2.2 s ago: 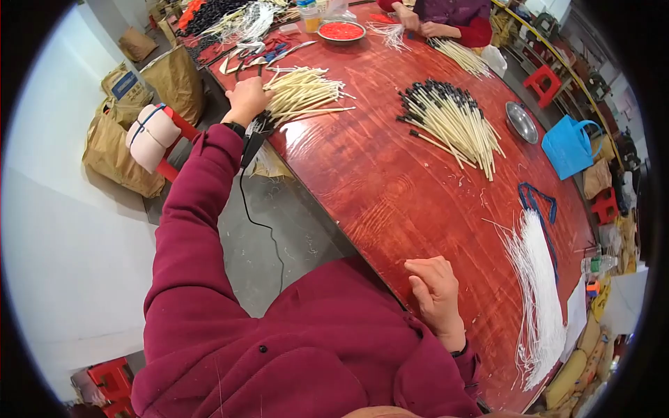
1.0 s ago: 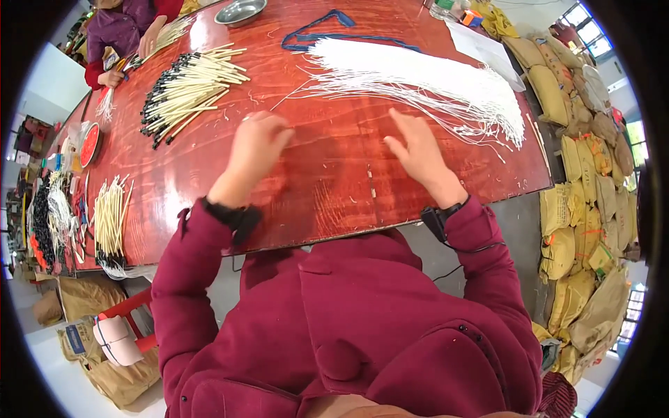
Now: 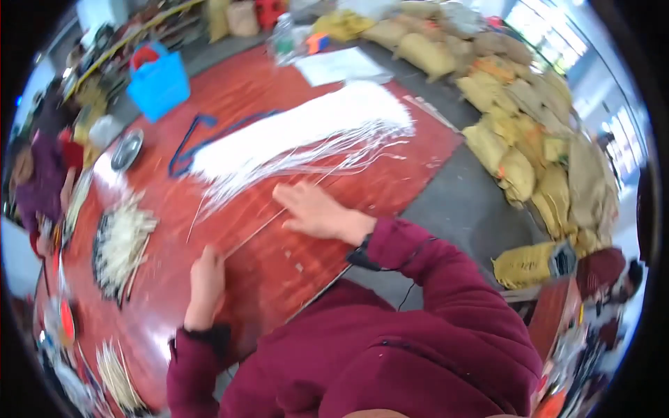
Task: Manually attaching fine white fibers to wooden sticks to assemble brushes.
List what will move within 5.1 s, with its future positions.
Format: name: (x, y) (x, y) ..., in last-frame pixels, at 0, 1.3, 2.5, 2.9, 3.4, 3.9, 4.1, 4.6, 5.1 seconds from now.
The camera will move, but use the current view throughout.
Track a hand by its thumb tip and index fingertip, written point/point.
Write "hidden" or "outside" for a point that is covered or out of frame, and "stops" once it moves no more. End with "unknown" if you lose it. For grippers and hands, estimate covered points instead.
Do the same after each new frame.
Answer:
thin white string: (282, 212) (267, 193) (271, 197) stops
left hand: (219, 254)/(217, 254) (215, 253)/(214, 254) (174, 345)/(175, 342) (246, 377)/(242, 365) unknown
right hand: (286, 226)/(279, 192) (308, 225)/(306, 177) (288, 238)/(286, 191) (291, 233)/(291, 186) unknown

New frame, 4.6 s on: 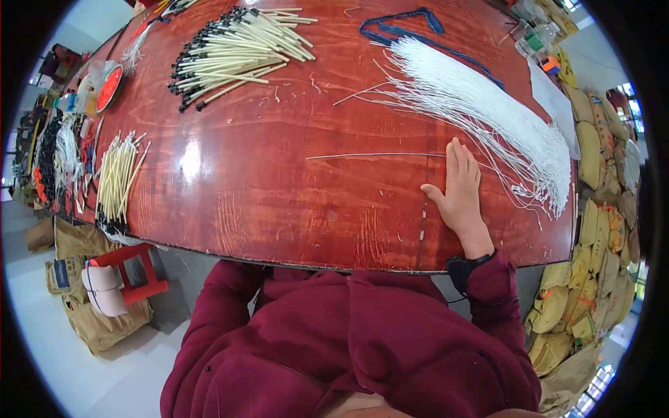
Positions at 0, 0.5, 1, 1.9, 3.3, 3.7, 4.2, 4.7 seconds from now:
thin white string: (413, 154) (413, 154) (407, 153) (406, 143) (386, 137) (392, 153) (377, 158) (377, 158)
pale stick with black tip: hidden hidden hidden hidden hidden hidden (209, 86) (233, 151)
right hand: (421, 184)/(451, 143) (438, 206)/(459, 164) (451, 202)/(468, 160) (433, 176)/(448, 133) (402, 177)/(414, 130) (413, 201)/(433, 150) (412, 209)/(436, 155) (410, 201)/(435, 150)

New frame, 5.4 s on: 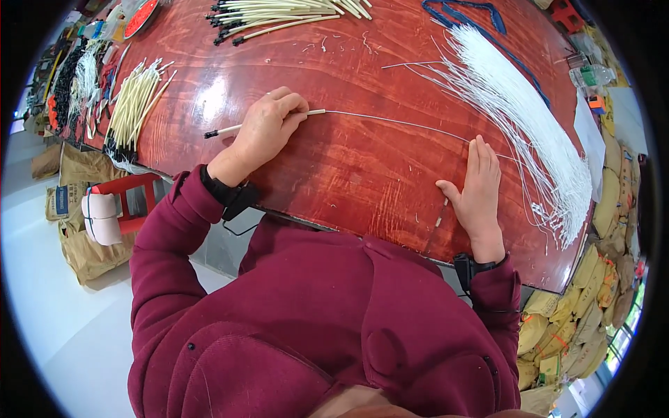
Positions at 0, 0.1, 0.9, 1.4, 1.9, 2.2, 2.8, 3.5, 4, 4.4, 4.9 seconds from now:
thin white string: (426, 127) (426, 127) (414, 146) (302, 138) (248, 162) (256, 186) (248, 187) stops
pale stick with black tip: (266, 121) (266, 122) (346, 127) (371, 149) (380, 216) (380, 228) stops
thin white string: hidden hidden hidden hidden (492, 155) (484, 149) (465, 184) (454, 159) (441, 157) (424, 151) (417, 155)
left hand: (302, 114)/(302, 111) (303, 116)/(303, 112) (320, 128)/(307, 112) (227, 129)/(223, 129) (340, 181)/(347, 168) (358, 217)/(368, 206) (451, 140)/(456, 136) (347, 125)/(336, 124) (325, 118)/(314, 120) (296, 114)/(281, 116) (280, 25)/(283, 19)
right hand: (437, 180)/(475, 140) (437, 181)/(475, 141) (414, 173)/(434, 136) (415, 167)/(419, 164) (472, 185)/(487, 163) (462, 167)/(489, 142) (445, 223)/(463, 169) (446, 208)/(471, 153) (443, 212)/(463, 157) unknown

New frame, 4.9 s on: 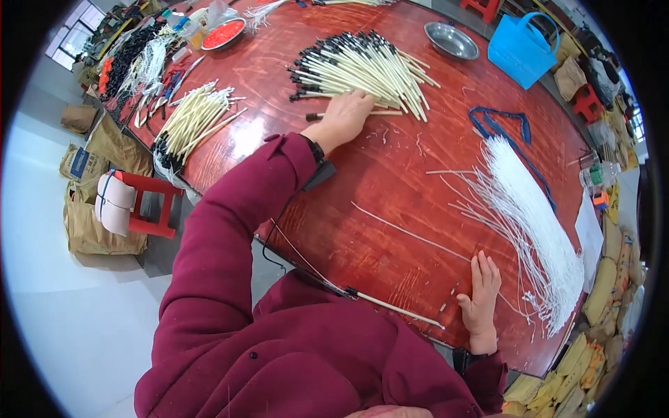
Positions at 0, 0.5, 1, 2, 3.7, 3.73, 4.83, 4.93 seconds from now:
thin white string: (450, 251) (450, 251) (450, 251) (450, 251) (424, 255) (423, 258) (330, 265) (330, 265)
pale stick with black tip: (353, 113) (299, 176) (298, 183) (300, 184) (388, 233) (388, 240) (401, 299) (401, 299)
left hand: (364, 112)/(367, 107) (323, 183)/(325, 179) (322, 191)/(323, 189) (326, 193)/(326, 190) (317, 205)/(313, 201) (303, 200)/(299, 196) (468, 218)/(467, 210) (462, 221)/(462, 214)

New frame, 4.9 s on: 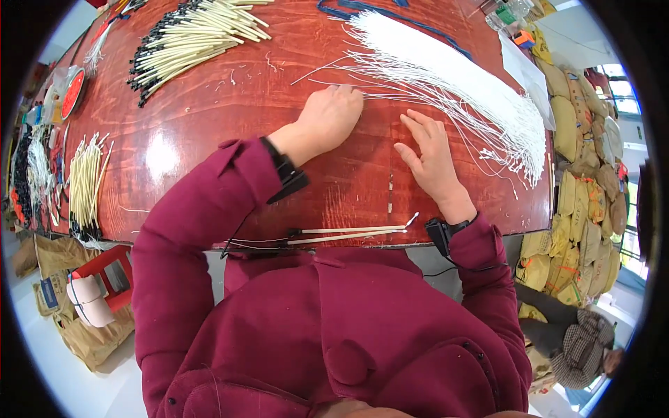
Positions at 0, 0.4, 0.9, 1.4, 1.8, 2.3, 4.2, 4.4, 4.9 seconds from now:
left hand: (354, 115)/(349, 108) (355, 129)/(354, 113) (402, 96)/(400, 93) (471, 171)/(470, 160) (334, 134)/(329, 124) (349, 93)/(344, 89) (379, 88)/(376, 85) stops
right hand: (401, 147)/(405, 117) (417, 153)/(423, 125) (451, 165)/(462, 139) (483, 246)/(499, 228) (399, 198)/(404, 170) (419, 154)/(425, 127) (437, 152)/(442, 130) unknown

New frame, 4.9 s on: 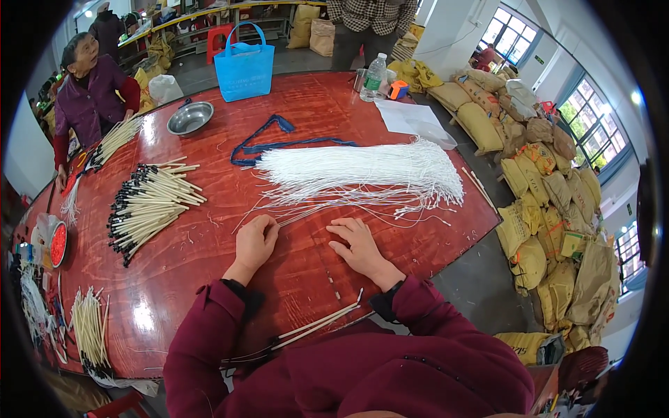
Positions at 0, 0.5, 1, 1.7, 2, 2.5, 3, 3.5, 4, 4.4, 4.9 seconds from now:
thin white string: hidden hidden hidden hidden hidden hidden hidden (323, 220) (295, 241) (286, 244) (279, 247)
left hand: (275, 226)/(273, 226) (283, 227)/(281, 227) (296, 232)/(293, 231) (302, 243)/(295, 241) (245, 207)/(242, 205) (301, 270)/(299, 268) (273, 256)/(267, 256) (267, 257)/(263, 254) (238, 288)/(236, 284) (219, 285)/(218, 281) (274, 266)/(270, 260)
right hand: (333, 245)/(330, 228) (340, 246)/(337, 231) (423, 255)/(425, 244) (394, 273)/(394, 258) (393, 281)/(392, 267) (393, 275)/(392, 262) (402, 258)/(401, 247) (339, 259)/(331, 244) (310, 253)/(300, 231) (310, 257)/(301, 234) (307, 259)/(294, 239)

